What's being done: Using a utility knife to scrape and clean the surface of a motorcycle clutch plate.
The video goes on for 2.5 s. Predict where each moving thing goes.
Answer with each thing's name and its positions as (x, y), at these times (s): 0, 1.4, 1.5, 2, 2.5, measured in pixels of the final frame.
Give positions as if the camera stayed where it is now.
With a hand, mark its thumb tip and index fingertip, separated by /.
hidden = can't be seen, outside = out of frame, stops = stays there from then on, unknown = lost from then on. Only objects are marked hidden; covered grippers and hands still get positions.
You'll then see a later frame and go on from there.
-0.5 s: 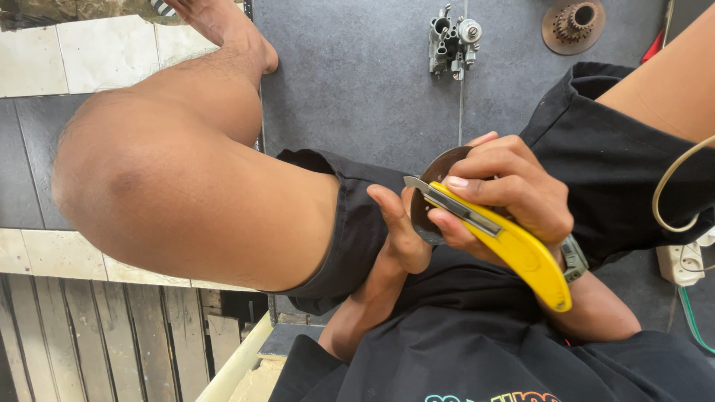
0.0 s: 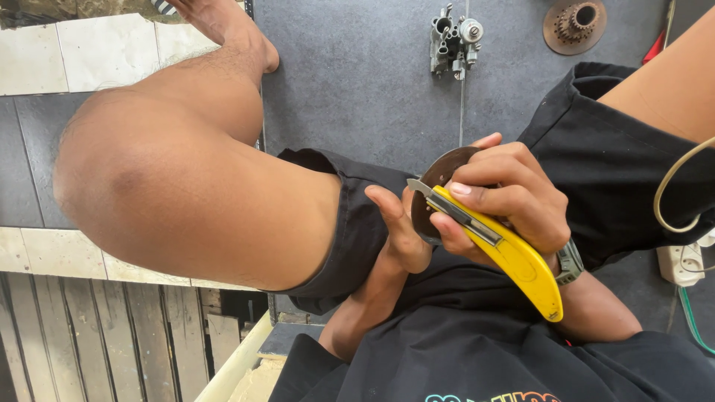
yellow and grey utility knife: (495, 241) (488, 250) stops
left hand: (370, 198)/(470, 174) (355, 195)/(476, 145) (355, 201)/(464, 177) (355, 195)/(474, 142) (360, 201)/(463, 178)
right hand: (433, 213)/(460, 203) (424, 226)/(430, 227) (419, 235)/(423, 237) (425, 229)/(424, 230) (421, 226)/(426, 232)

